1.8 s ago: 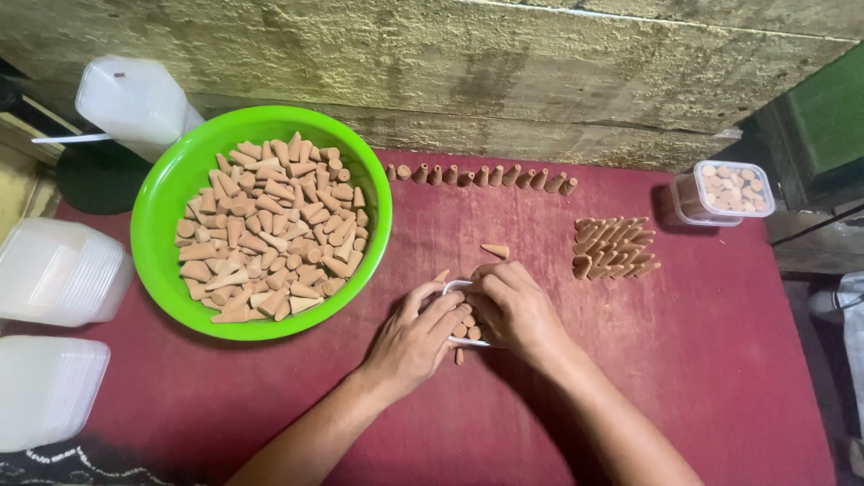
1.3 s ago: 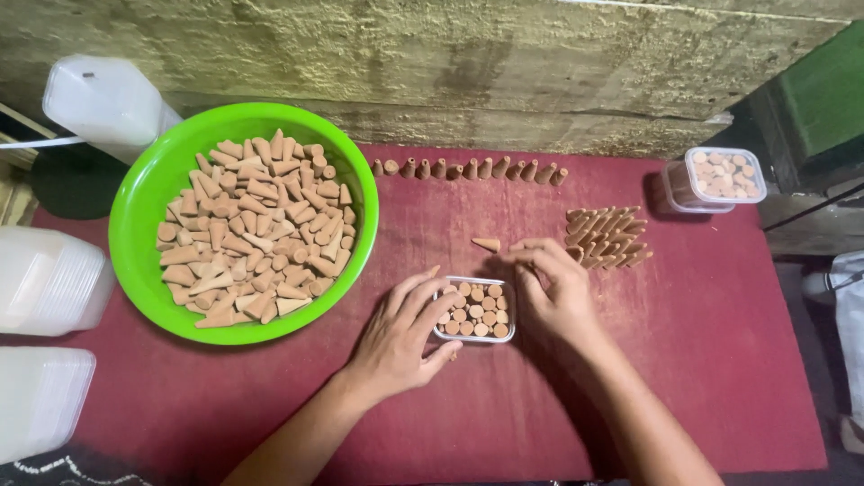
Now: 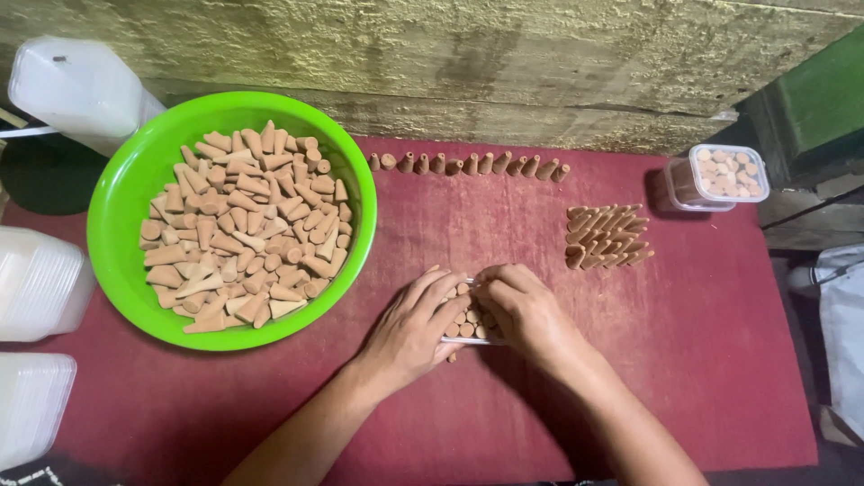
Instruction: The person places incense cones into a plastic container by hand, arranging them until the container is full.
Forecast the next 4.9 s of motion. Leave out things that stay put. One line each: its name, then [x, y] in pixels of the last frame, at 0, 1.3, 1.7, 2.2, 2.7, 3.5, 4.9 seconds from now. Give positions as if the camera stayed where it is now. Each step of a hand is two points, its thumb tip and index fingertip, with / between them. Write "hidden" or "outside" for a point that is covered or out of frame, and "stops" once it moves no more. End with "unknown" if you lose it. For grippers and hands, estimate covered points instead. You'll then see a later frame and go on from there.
brown incense cone: [452, 356] [452, 356] [452, 356] [452, 356] [466, 346] [487, 330] hidden
left hand: [465, 339]/[470, 299] [439, 342]/[449, 328] [464, 349]/[466, 287] [428, 285]/[439, 260] [420, 285]/[430, 265] [419, 287]/[432, 273] [458, 345]/[467, 281]
right hand: [481, 295]/[481, 301] [488, 321]/[491, 272] [488, 309]/[476, 295] [502, 305]/[489, 283] [466, 381]/[441, 356] [497, 336]/[491, 322] [478, 300]/[472, 290]

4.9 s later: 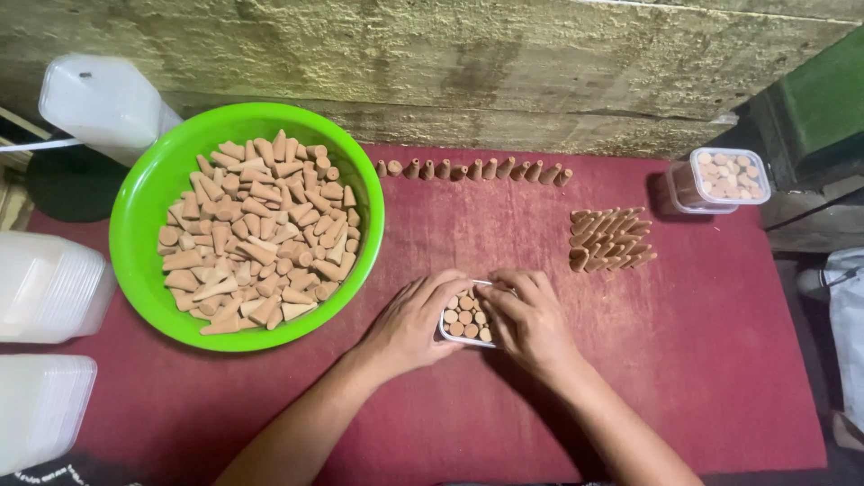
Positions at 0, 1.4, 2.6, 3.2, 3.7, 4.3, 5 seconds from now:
brown incense cone: hidden hidden hidden hidden hidden [329, 247] [482, 321]
left hand: [465, 345]/[474, 282] [457, 339]/[469, 322] [280, 345]/[256, 371] [225, 294]/[236, 298] [249, 287]/[248, 284] [212, 289]/[231, 282] [468, 351]/[486, 284]
right hand: [485, 301]/[479, 292] [506, 341]/[483, 330] [521, 321]/[500, 320] [334, 270]/[334, 248] [354, 255]/[354, 245] [334, 257]/[333, 246] [478, 334]/[480, 325]

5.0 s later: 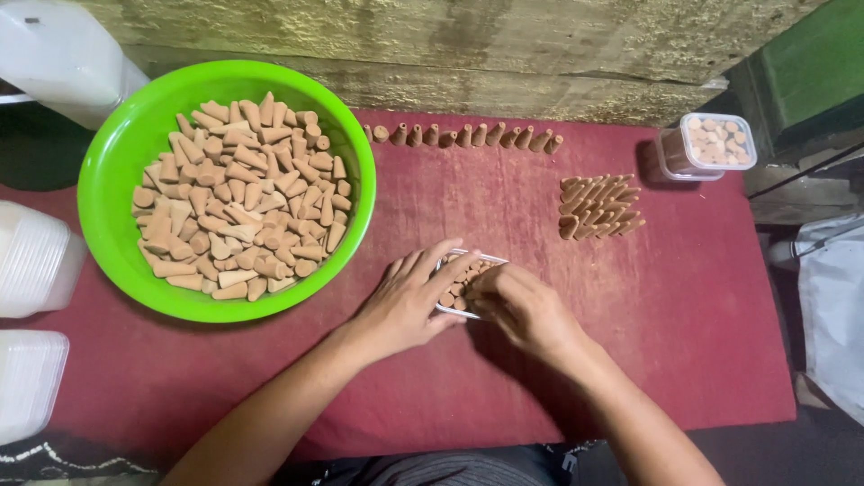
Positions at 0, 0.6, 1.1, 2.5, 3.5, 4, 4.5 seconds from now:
left hand: [459, 321]/[476, 252] [454, 319]/[468, 250] [452, 318]/[465, 253] [457, 319]/[467, 246] [451, 311]/[467, 248] [451, 311]/[468, 272] [449, 312]/[463, 278]
right hand: [469, 303]/[471, 293] [477, 309]/[480, 304] [483, 309]/[484, 300] [468, 304]/[469, 302] [476, 293]/[480, 234] [476, 290]/[465, 239] [468, 285]/[462, 238]

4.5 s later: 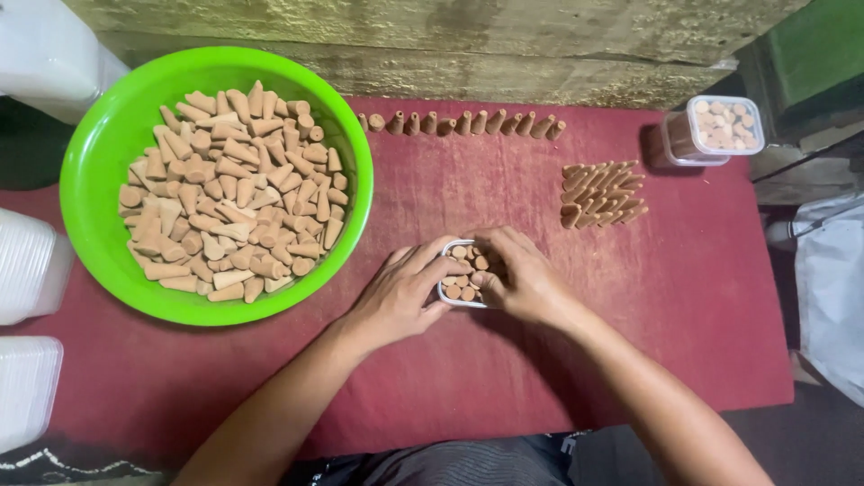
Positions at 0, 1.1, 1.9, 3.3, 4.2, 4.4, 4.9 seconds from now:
small clear plastic container: [470, 273] [473, 266] [469, 266] [466, 272] [474, 272] [478, 273] [500, 285]
left hand: [451, 307]/[465, 272] [436, 294]/[465, 254] [431, 264]/[443, 245] [457, 301]/[473, 257] [450, 301]/[474, 252] [451, 302]/[487, 254] [480, 307]/[515, 285]
right hand: [470, 279]/[463, 231] [507, 260]/[481, 247] [487, 241]/[471, 244] [486, 281]/[480, 256] [481, 308]/[500, 237] [498, 298]/[527, 236] [513, 311]/[549, 261]

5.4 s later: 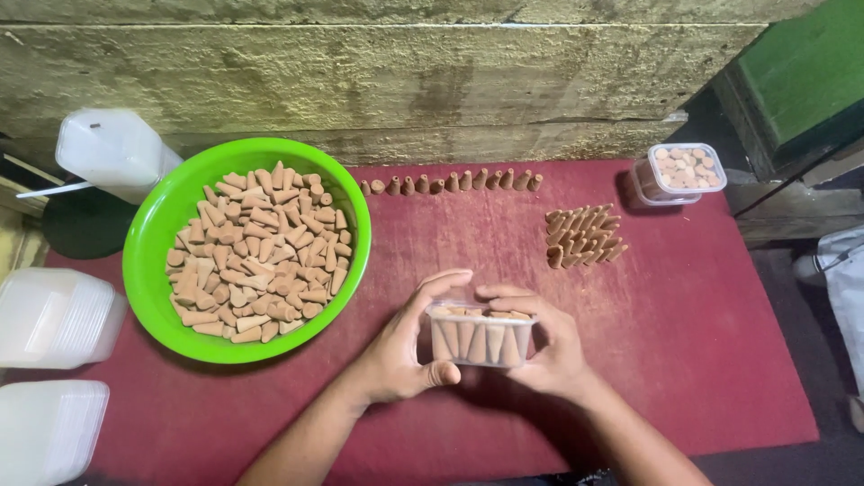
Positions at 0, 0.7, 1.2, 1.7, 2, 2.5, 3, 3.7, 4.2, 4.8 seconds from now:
small clear plastic container: [481, 335] [473, 325] [463, 301] stops
clear plastic lid: [34, 433] [34, 433] [34, 433] [34, 433] [34, 433] [34, 433] [34, 433] [34, 433] [34, 433] [53, 421]
left hand: [456, 379]/[465, 278] [448, 336]/[464, 312] [426, 316]/[456, 292] [432, 320]/[462, 288] [429, 336]/[469, 293] [432, 281]/[433, 260] [441, 297]/[444, 276] [323, 375]/[326, 400] outside [69, 475]/outside
right hand: [482, 357]/[491, 305] [485, 339]/[482, 309] [516, 303]/[486, 281] [509, 296]/[490, 282] [519, 308]/[485, 286] [490, 294]/[489, 256] [475, 298]/[476, 261] [481, 291]/[503, 317] [212, 350]/[177, 376] [13, 479]/[46, 457]

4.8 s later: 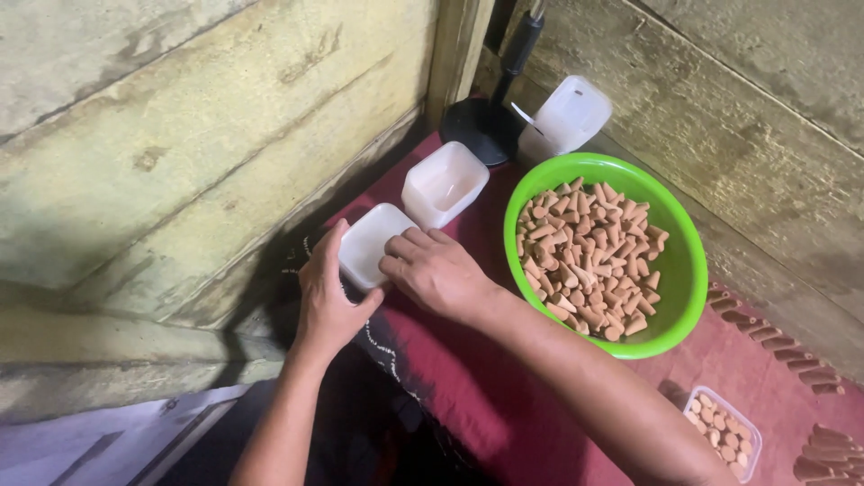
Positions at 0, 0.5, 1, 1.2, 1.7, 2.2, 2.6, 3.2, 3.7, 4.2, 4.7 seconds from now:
small clear plastic container: [720, 432] [720, 432] [720, 432] [720, 432] [720, 432] [720, 432] [720, 432] [720, 432] [738, 432] [726, 433] [717, 429]
clear plastic lid: [377, 243] [387, 238] [546, 258] [628, 320] [751, 427] [722, 434] [722, 450] [692, 422] [701, 426] [691, 427] [681, 419]
left hand: [379, 291]/[341, 223] [392, 288]/[334, 217] [494, 326]/[502, 280] [619, 340]/[631, 300] [759, 412]/[790, 384] [745, 414]/[765, 395] [745, 426]/[766, 409] [710, 408]/[709, 389] [727, 429]/[750, 408] [708, 439]/[743, 400] [712, 453]/[742, 396]
right hand: [386, 272]/[396, 273] [404, 266]/[409, 268] [565, 324]/[566, 318] [654, 384]/[647, 382] [832, 473]/outside [792, 473]/[815, 445] [789, 485]/[785, 452] [767, 447]/[780, 425] [765, 446]/[766, 413] [758, 454]/[748, 410] [717, 447]/[744, 403]

